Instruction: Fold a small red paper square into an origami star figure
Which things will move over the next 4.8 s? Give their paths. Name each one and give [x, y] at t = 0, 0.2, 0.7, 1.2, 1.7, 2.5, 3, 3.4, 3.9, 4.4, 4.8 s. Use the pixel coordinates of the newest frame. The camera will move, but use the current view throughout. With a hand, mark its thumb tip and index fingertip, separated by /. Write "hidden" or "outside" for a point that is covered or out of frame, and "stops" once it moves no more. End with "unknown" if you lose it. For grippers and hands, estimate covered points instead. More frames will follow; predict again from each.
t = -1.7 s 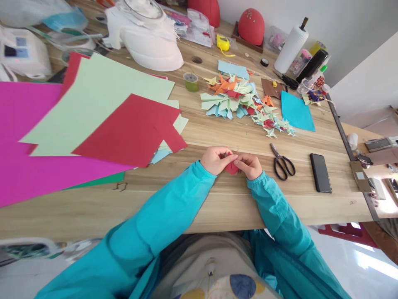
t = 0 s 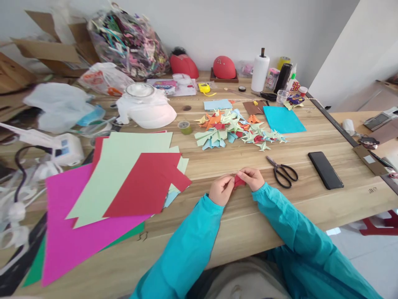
small red origami paper: [239, 180] [235, 181] [237, 179] [238, 177] [237, 175] [238, 177] [238, 175] [236, 173] [240, 171] [241, 177] [243, 175]
left hand: [236, 178]/[236, 189] [233, 178]/[234, 188] [230, 180]/[233, 189] [237, 180]/[238, 178] [235, 180]/[237, 175] [236, 180]/[237, 179] [236, 179]/[236, 175] [236, 179]/[235, 174] [234, 175]/[234, 175] [246, 185]/[244, 189] [246, 183]/[243, 192]

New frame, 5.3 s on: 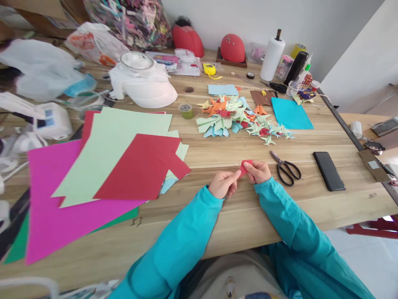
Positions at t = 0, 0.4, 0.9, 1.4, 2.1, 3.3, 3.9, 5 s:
small red origami paper: [245, 168] [244, 170] [239, 169] [240, 174] stops
left hand: [243, 171]/[236, 188] [242, 171]/[239, 175] [240, 172]/[238, 164] [239, 170]/[240, 165] [242, 173]/[240, 168] [238, 170]/[240, 171] [241, 173]/[241, 173] [242, 175]/[240, 167]
right hand: [245, 162]/[243, 172] [243, 164]/[242, 172] [240, 170]/[241, 167] [242, 170]/[240, 166] [242, 169]/[241, 166] [241, 170]/[241, 168] [242, 169]/[242, 171] [242, 166]/[244, 172]

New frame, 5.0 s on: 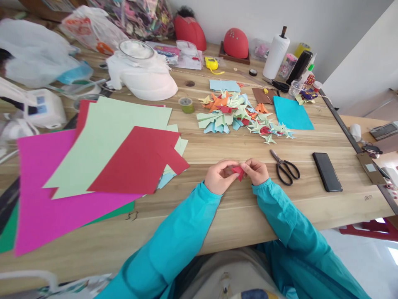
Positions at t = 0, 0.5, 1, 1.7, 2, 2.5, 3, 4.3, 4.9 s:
left hand: [241, 173]/[239, 165] [234, 162]/[234, 164] [242, 171]/[237, 163] [238, 167]/[236, 163] [237, 168]/[236, 164] [235, 164]/[236, 163] [239, 168]/[236, 166] [242, 174]/[241, 165] [235, 163]/[236, 166]
right hand: [241, 164]/[243, 170] [236, 172]/[239, 168] [235, 172]/[237, 167] [239, 167]/[241, 164] [239, 169]/[238, 166] [241, 168]/[239, 167] [242, 166]/[239, 166] [243, 162]/[244, 171] [237, 170]/[236, 172]

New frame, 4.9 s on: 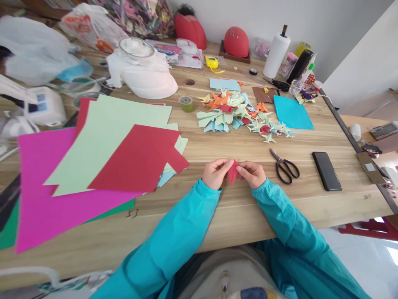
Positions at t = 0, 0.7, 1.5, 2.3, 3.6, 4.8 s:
small red origami paper: [233, 172] [241, 170] [243, 168] [239, 170] [238, 167] [236, 165]
left hand: [235, 162]/[235, 165] [238, 164]/[237, 175] [240, 169]/[239, 162] [236, 170]/[236, 166] [234, 166]/[233, 162] [236, 163]/[232, 163]
right hand: [237, 168]/[236, 170] [243, 161]/[242, 163] [245, 159]/[243, 162] [242, 164]/[239, 162] [242, 163]/[240, 160] [239, 166]/[241, 166]

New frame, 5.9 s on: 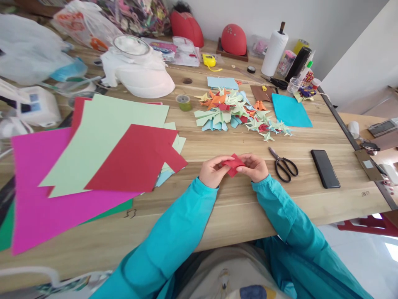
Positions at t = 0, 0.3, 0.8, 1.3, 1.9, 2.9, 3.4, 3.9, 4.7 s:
small red origami paper: [234, 164] [234, 166] [236, 171] [235, 176] [234, 176] [240, 165] [240, 167] [237, 170] [238, 174]
left hand: [233, 164]/[234, 159] [234, 166]/[235, 158] [236, 166]/[238, 163] [238, 167]/[239, 165] [234, 164]/[236, 163] [233, 161]/[236, 159] [235, 163]/[236, 161] [238, 166]/[236, 163] [238, 166]/[237, 166]
right hand: [237, 170]/[239, 158] [235, 169]/[237, 161] [237, 168]/[237, 164] [234, 171]/[235, 171] [233, 171]/[235, 171] [239, 164]/[240, 161] [238, 165]/[239, 163] [237, 167]/[238, 164] [234, 170]/[238, 168]

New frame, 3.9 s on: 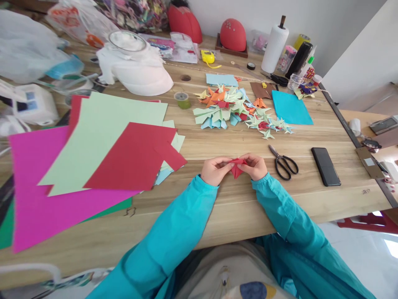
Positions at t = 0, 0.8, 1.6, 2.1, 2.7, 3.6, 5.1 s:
small red origami paper: [237, 168] [238, 172] [235, 176] [239, 170] [233, 163] [233, 168] [235, 167]
right hand: [237, 165]/[238, 162] [234, 168]/[238, 166] [233, 174]/[235, 173] [235, 168]/[238, 165] [240, 159]/[237, 161] [234, 167]/[235, 169] [235, 165]/[238, 167]

